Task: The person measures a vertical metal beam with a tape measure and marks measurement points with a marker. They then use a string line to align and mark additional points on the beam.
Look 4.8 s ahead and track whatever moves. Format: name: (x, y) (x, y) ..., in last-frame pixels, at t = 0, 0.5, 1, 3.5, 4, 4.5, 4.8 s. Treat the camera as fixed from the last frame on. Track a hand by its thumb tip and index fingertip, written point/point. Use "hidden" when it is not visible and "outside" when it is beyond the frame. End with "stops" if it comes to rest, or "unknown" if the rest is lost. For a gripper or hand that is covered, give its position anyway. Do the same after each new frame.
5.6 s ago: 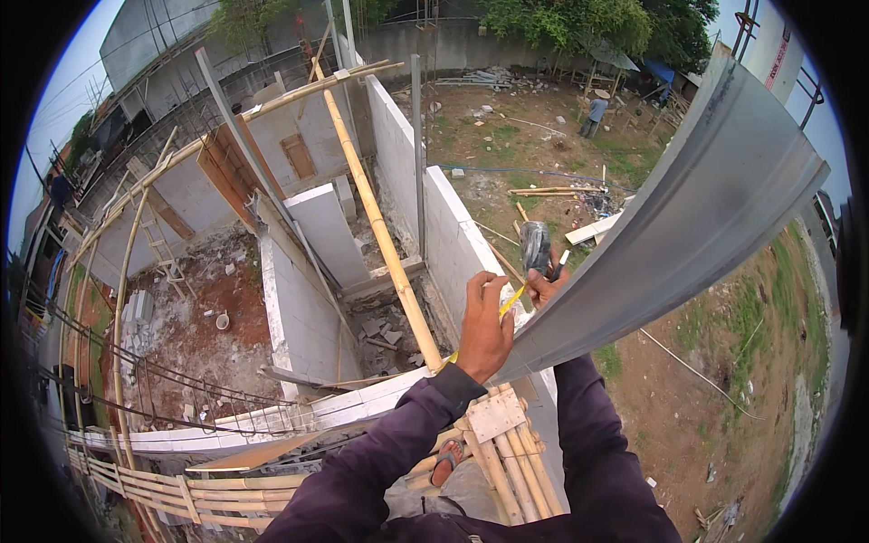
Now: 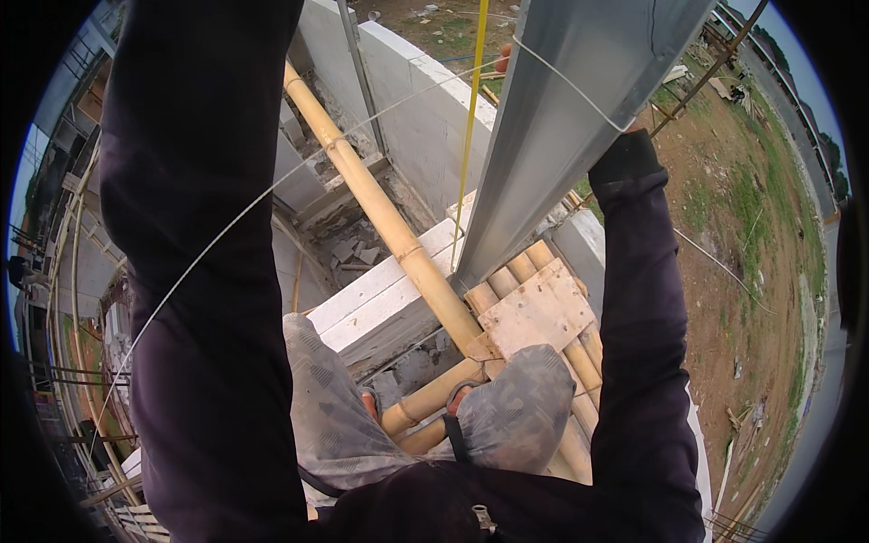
tape measure with yellow blade: hidden (479, 122) outside (462, 107) outside hidden hidden
right hand: (538, 74)/(526, 58) (479, 85)/(456, 63) (531, 49)/(512, 45) unknown

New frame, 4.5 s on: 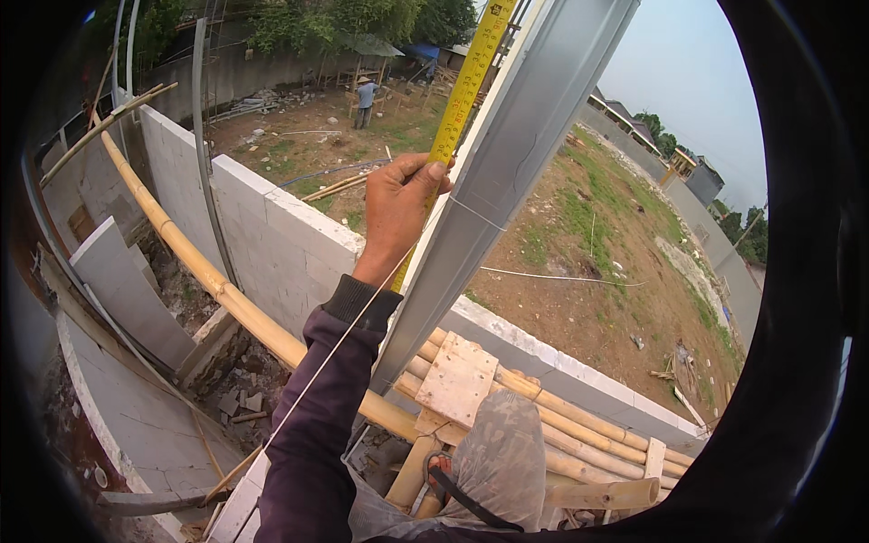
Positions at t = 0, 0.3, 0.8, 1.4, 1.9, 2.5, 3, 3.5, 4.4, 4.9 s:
tape measure with yellow blade: (468, 84) (483, 57) outside (516, 10) (491, 45) (467, 100) (426, 208) (436, 163) (444, 116) (436, 158)
left hand: (441, 164)/(449, 162) (443, 172)/(449, 162) (446, 186)/(449, 176) (446, 185)/(448, 175) (446, 184)/(449, 174) (449, 178)/(450, 170) (441, 178)/(440, 184) (444, 179)/(445, 179) (436, 166)/(443, 167) (428, 148)/(435, 138)

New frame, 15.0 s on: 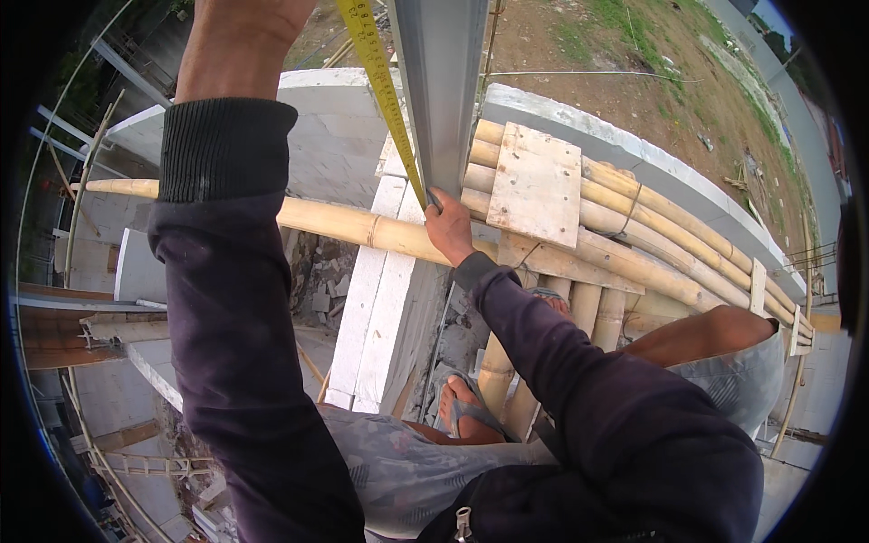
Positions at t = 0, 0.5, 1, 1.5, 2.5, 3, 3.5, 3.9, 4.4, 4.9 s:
tape measure with yellow blade: (373, 68) outside outside hidden outside (377, 45) (375, 33) (372, 27) stops
black marker with white end: (434, 201) outside hidden hidden hidden outside (444, 68) (432, 64) (438, 62) (445, 56)
right hand: (432, 206)/(433, 195) outside unknown

